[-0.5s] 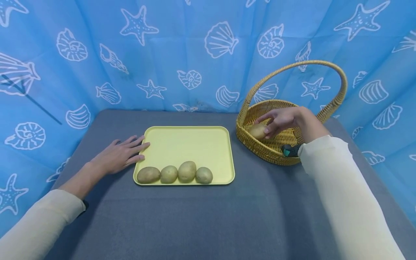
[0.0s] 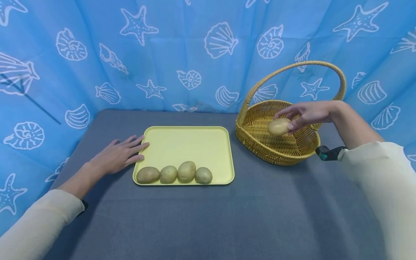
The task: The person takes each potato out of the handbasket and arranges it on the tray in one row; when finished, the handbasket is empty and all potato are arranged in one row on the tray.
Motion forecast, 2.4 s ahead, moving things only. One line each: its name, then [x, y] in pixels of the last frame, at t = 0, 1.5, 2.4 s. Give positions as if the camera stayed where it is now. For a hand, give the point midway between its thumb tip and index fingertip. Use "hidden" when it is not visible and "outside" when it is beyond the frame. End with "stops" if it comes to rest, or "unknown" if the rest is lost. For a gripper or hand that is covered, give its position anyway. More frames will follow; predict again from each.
large yellow-brown potato: [280, 126] [222, 172] [222, 171]
right hand: [285, 123] [228, 168] unknown

